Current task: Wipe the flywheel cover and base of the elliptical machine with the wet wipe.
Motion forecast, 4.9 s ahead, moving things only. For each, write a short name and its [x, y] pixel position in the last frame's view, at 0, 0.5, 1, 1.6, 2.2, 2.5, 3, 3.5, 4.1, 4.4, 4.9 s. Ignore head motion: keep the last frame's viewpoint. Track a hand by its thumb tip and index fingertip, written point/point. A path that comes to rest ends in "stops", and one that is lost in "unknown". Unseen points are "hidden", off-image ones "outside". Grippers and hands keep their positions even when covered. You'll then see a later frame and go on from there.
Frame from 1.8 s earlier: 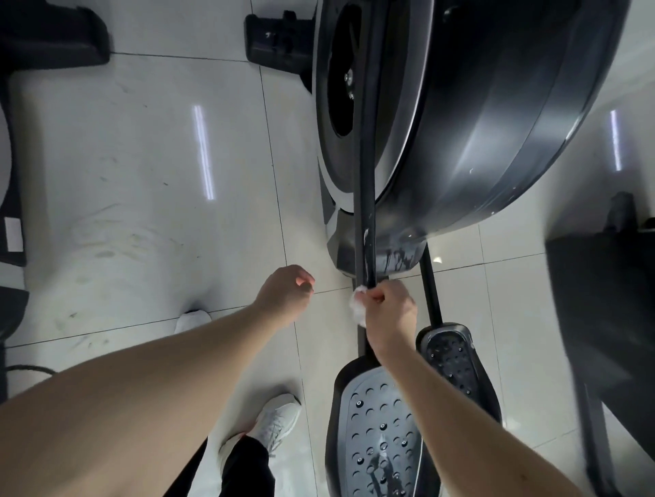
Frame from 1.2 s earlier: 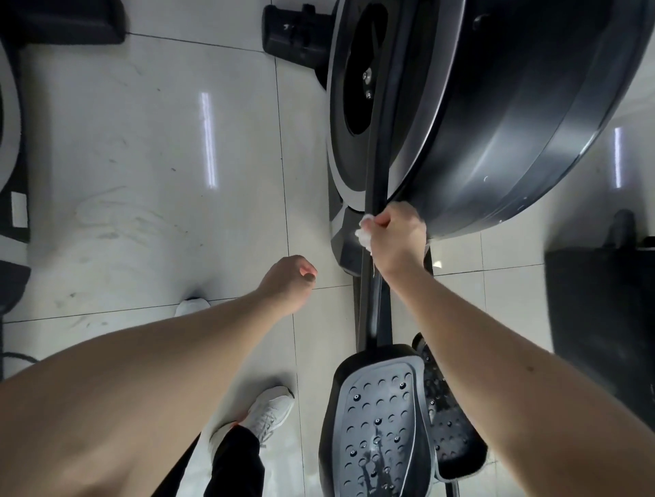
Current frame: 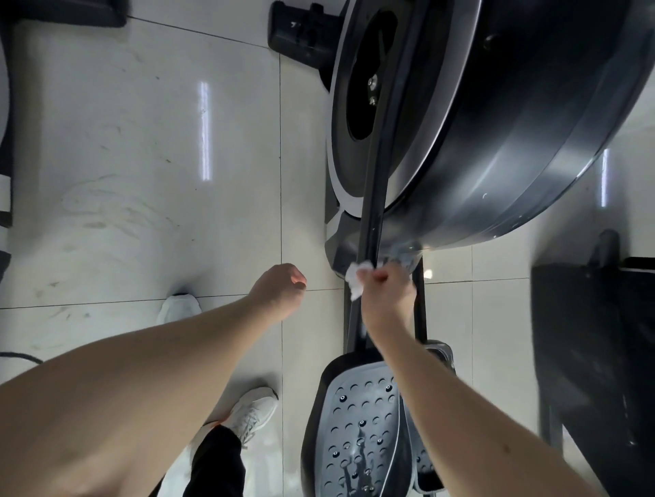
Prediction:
white wet wipe: [356, 279] [368, 250] [349, 292] [358, 247] [371, 211] [390, 87] [380, 65] [373, 110] outside hidden hidden
left hand: [294, 291]/[302, 291] [293, 283]/[301, 281] [284, 291]/[293, 298] [296, 273]/[305, 271] [285, 254]/[286, 258] [294, 238]/[306, 238] [301, 220]/[311, 220] [291, 207]/[300, 212] outside outside unknown
right hand: [362, 270]/[371, 280] [380, 244]/[377, 255] [359, 276]/[366, 288] [375, 243]/[370, 249] [391, 218]/[373, 214] [421, 98]/[399, 91] [399, 74]/[394, 74] [391, 120]/[382, 110] outside unknown

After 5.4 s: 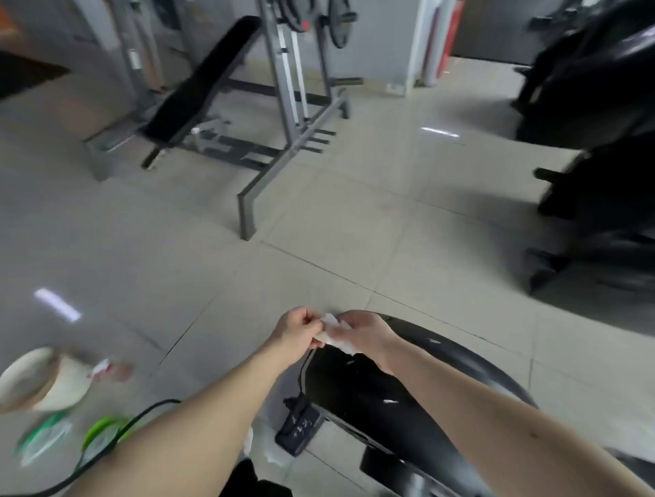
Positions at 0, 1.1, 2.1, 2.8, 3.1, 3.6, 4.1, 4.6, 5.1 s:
white wet wipe: [335, 332] [306, 482] [393, 495] outside outside outside outside outside outside
left hand: [318, 327]/[318, 328] [308, 474]/[321, 471] [366, 458]/[380, 469] [367, 466]/[382, 472] [363, 447]/[377, 466] [358, 442]/[370, 465] [357, 444]/[367, 465] stops
right hand: [331, 318]/[338, 333] outside [379, 493]/outside [379, 488]/outside [368, 483]/outside [369, 487]/outside [369, 492]/outside outside [389, 496]/outside

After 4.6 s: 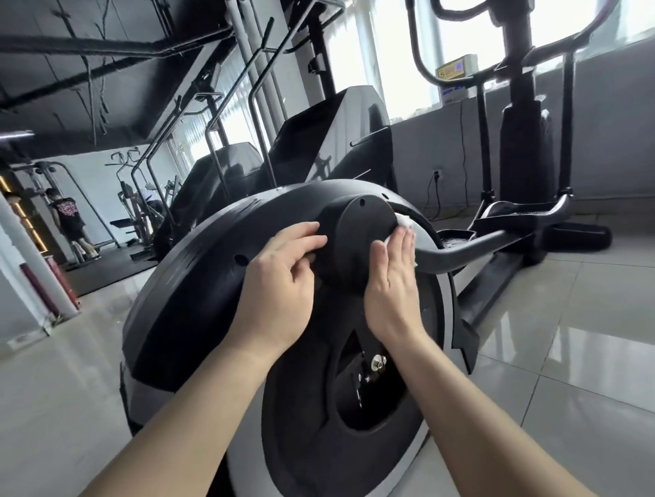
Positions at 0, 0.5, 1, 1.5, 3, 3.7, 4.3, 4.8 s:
white wet wipe: [404, 225] [403, 226] [378, 213] [383, 217] [255, 370] [297, 342] [331, 326] [315, 477]
left hand: [297, 258]/[323, 237] [303, 264]/[324, 242] [299, 263]/[322, 235] [285, 274]/[301, 242] [175, 320]/[178, 296] [197, 345]/[213, 322] [247, 370]/[274, 350] [245, 383]/[276, 367]
right hand: [378, 241]/[404, 223] [378, 247]/[399, 229] [342, 238]/[373, 207] [353, 239]/[380, 211] [206, 438]/[245, 368] [259, 382]/[292, 334] [294, 359]/[330, 320] outside/[317, 467]

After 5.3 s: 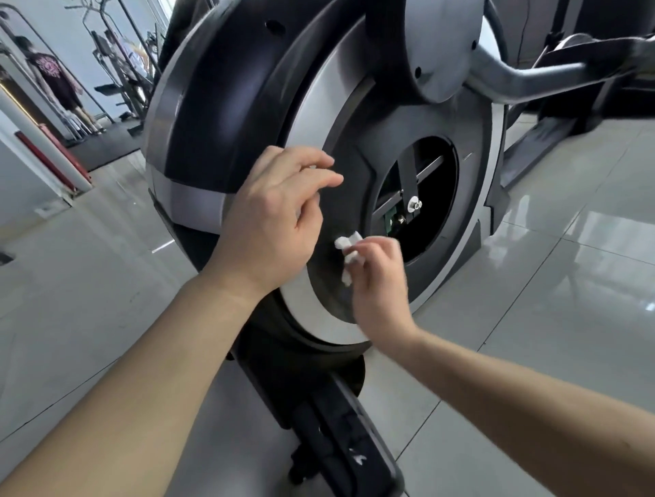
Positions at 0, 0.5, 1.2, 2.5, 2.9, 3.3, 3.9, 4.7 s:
white wet wipe: [348, 251] [362, 194] [355, 233] [363, 314] [337, 320] [320, 278] [350, 320] hidden
left hand: [306, 188]/[327, 177] [321, 188]/[339, 177] [321, 196]/[338, 184] [297, 300]/[318, 293] [298, 295]/[320, 294] [281, 282]/[298, 294] [339, 309]/[345, 283] [314, 299]/[331, 297]
right hand: [358, 261]/[349, 253] [368, 191]/[368, 200] [363, 222]/[362, 239] [372, 314]/[369, 316] [348, 316]/[348, 321] [323, 279]/[329, 288] [360, 313]/[349, 310] [327, 291]/[330, 296]

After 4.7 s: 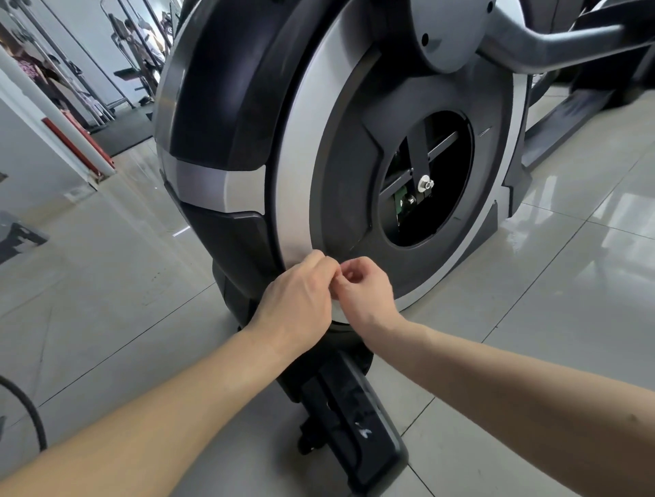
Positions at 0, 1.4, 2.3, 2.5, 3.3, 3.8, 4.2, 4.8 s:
white wet wipe: hidden [377, 268] [416, 271] [437, 256] [468, 219] [494, 170] [500, 151] [477, 75]
left hand: [320, 277]/[337, 276] [353, 271]/[365, 266] [410, 260]/[418, 254] [414, 254]/[426, 246] [436, 230]/[445, 224] [446, 209]/[457, 200] [455, 159]/[459, 130] [440, 144]/[440, 97]
right hand: [334, 271]/[337, 275] [366, 283]/[366, 286] [417, 273]/[414, 278] [443, 256]/[436, 261] [450, 225]/[448, 219] [474, 167]/[465, 168] [482, 142]/[473, 144] [454, 107]/[461, 76]

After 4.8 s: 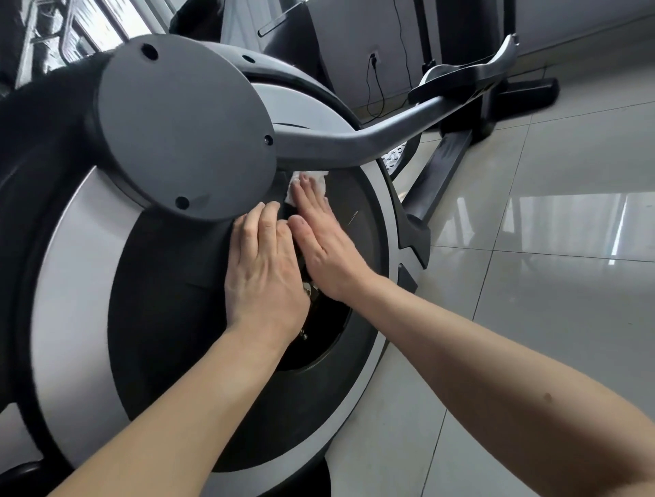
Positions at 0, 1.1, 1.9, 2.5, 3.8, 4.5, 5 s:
white wet wipe: [308, 183] [374, 202] [374, 313] [362, 339] outside outside outside
left hand: [289, 263]/[274, 216] [301, 272]/[290, 236] [300, 277]/[290, 242] [294, 307]/[289, 272] outside outside outside
right hand: [295, 220]/[297, 185] [350, 205]/[359, 197] [351, 290]/[348, 306] [347, 332]/[349, 336] outside outside outside

